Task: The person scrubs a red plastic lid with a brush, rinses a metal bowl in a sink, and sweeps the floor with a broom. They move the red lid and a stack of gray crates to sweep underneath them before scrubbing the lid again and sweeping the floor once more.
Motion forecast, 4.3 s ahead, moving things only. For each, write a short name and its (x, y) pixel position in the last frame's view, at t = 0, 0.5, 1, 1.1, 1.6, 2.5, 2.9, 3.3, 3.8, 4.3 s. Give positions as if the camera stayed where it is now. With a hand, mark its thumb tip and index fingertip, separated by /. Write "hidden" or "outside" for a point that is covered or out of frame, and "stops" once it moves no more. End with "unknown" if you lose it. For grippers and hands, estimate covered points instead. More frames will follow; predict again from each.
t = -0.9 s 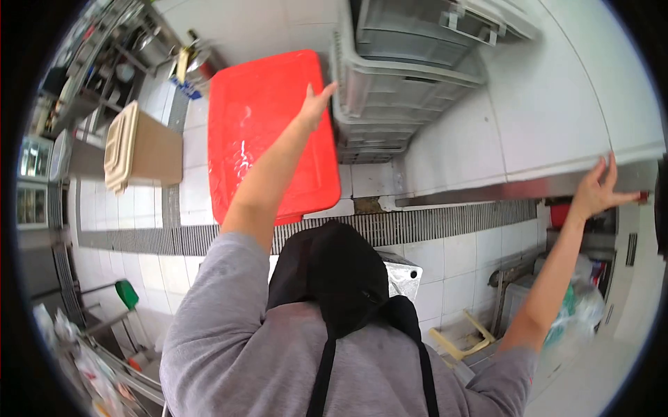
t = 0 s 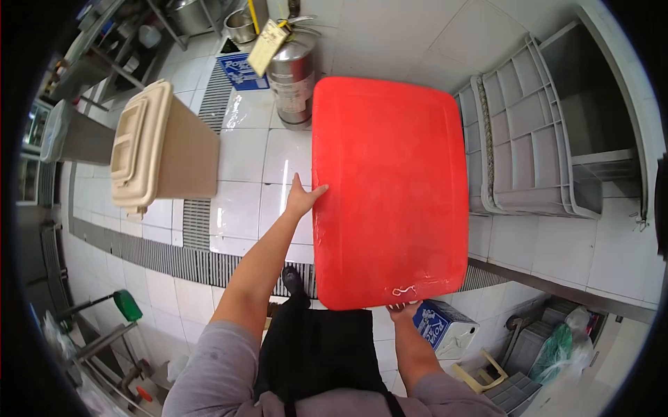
large red plastic cooler lid: (390, 190) (388, 173) (395, 160) (395, 165) (402, 165) stops
broom with long metal handle: hidden hidden hidden hidden hidden outside outside outside (458, 372) (475, 386)
left hand: (325, 187)/(297, 175) (341, 161)/(326, 158) (347, 122)/(340, 124) (347, 121)/(343, 123) (400, 250)/(415, 228) (376, 281)/(393, 275) outside outside (469, 333)/(472, 330) (476, 348)/(478, 344)
right hand: (421, 295)/(406, 291) (421, 269)/(408, 258) (412, 249)/(403, 233) (413, 254)/(407, 236) (377, 338)/(376, 338) outside unknown

